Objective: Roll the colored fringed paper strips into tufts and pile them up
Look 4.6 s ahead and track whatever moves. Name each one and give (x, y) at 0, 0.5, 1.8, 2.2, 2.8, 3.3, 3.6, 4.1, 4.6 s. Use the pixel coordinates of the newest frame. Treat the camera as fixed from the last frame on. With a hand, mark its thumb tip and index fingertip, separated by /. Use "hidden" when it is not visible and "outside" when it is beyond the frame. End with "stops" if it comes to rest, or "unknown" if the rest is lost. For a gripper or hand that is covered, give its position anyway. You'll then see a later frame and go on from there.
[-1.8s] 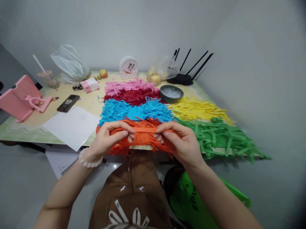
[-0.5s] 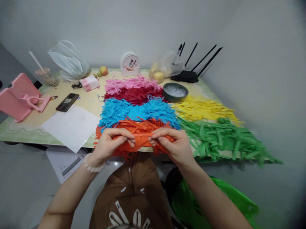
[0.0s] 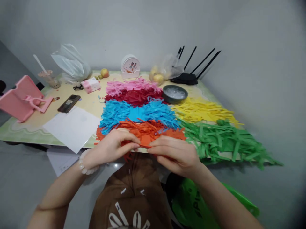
orange fringed paper strip: (143, 147) (134, 144) hidden (142, 120) (103, 159) (72, 196) (86, 192) (100, 167) (101, 158)
left hand: (140, 146)/(141, 148) (131, 146)/(141, 144) unknown
right hand: (158, 153)/(147, 157) (136, 148)/(137, 154) (167, 92)/(168, 90) (163, 89)/(164, 89) (123, 140)/(125, 138) (120, 145)/(123, 144) (125, 146)/(127, 143) (123, 143)/(125, 141) (122, 138)/(124, 141)

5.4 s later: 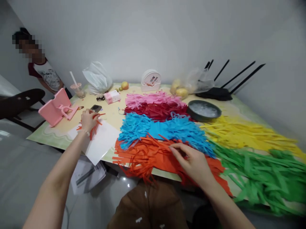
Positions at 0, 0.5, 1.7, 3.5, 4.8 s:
orange fringed paper strip: (95, 124) (99, 114) stops
blue fringed paper strip: hidden hidden (163, 125) (98, 104) (174, 167)
left hand: (99, 115)/(98, 115) (117, 110)/(117, 109) (160, 135)/(160, 132) (89, 92)/(88, 92) (147, 163)/(157, 165)
right hand: (171, 149)/(168, 151) (172, 131)/(168, 131) (171, 136)/(168, 134) (156, 132)/(156, 128) (208, 180)/(189, 169)

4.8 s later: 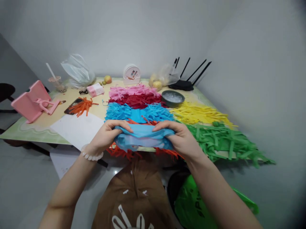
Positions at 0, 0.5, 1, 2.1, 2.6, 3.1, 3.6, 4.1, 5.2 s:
blue fringed paper strip: (142, 132) (143, 135) (145, 137) (146, 136) (145, 134) (146, 135) (145, 136) (145, 137) (151, 144)
left hand: (124, 132)/(130, 133) (134, 133)/(131, 132) (136, 139)/(130, 142) (131, 136)/(134, 140) (134, 133)/(133, 129) (135, 134)/(136, 134) (136, 136)/(133, 133) (136, 136)/(137, 136) (141, 141)/(144, 143)
right hand: (164, 137)/(152, 132) (164, 138)/(153, 138) (159, 132)/(151, 126) (163, 139)/(159, 142) (156, 136)/(156, 133) (158, 136)/(155, 136) (157, 138)/(154, 136) (155, 138)/(152, 135) (156, 145)/(147, 138)

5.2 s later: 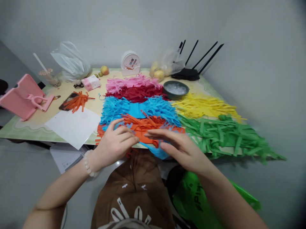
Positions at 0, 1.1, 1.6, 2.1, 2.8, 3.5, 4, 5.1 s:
blue fringed paper strip: (147, 146) (140, 140) hidden hidden (130, 147) (129, 152) (128, 151) (74, 108)
left hand: (136, 142)/(140, 144) (138, 131)/(143, 124) unknown
right hand: (153, 147)/(143, 139) (141, 129)/(140, 129) (167, 81)/(169, 80) (168, 79)/(168, 80) (132, 134)/(133, 133) (130, 142)/(130, 140) (133, 135)/(133, 137) (142, 107)/(140, 108)

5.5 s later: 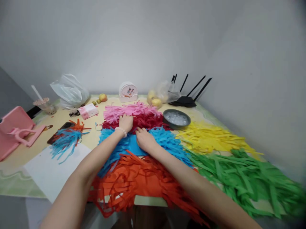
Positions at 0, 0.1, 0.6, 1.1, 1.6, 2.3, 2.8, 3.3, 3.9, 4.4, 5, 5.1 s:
dark red fringed paper strip: (135, 122) (135, 121) (91, 97) (103, 131) (136, 185) (151, 212) (147, 224) (151, 221) (156, 221) (155, 211) (158, 217) (157, 218)
left hand: (131, 121)/(133, 121) (129, 118)/(130, 117) (82, 88)/(78, 87) (99, 145)/(101, 144) (115, 190)/(122, 183) (115, 210)/(128, 213) outside/(145, 200) (142, 225)/(131, 226) (131, 226)/outside (138, 215)/(137, 202) (137, 227)/(145, 216) outside/(144, 222)
right hand: (137, 136)/(135, 134) (133, 135)/(131, 130) (129, 128)/(130, 124) (114, 158)/(112, 137) (152, 190)/(137, 179) (187, 220)/outside (204, 227)/outside outside/(159, 211) outside (175, 222)/(169, 210) (183, 227)/(173, 227) (184, 227)/(173, 228)

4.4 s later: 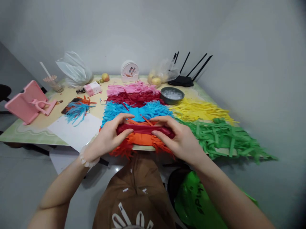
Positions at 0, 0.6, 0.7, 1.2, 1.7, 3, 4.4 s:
dark red fringed paper strip: (143, 128) (144, 128) (143, 128) (142, 129) (143, 129) (143, 142) (145, 128)
left hand: (133, 129)/(133, 125) (132, 128)/(137, 128) (133, 129)/(136, 130) (134, 130)/(132, 131) (132, 131)/(137, 130) (137, 135)/(141, 135) (141, 120)/(138, 125)
right hand: (153, 131)/(151, 127) (157, 130)/(151, 130) (157, 129)/(151, 131) (151, 131)/(149, 131) (150, 131)/(148, 130) (142, 140)/(140, 141) (168, 83)/(167, 85)

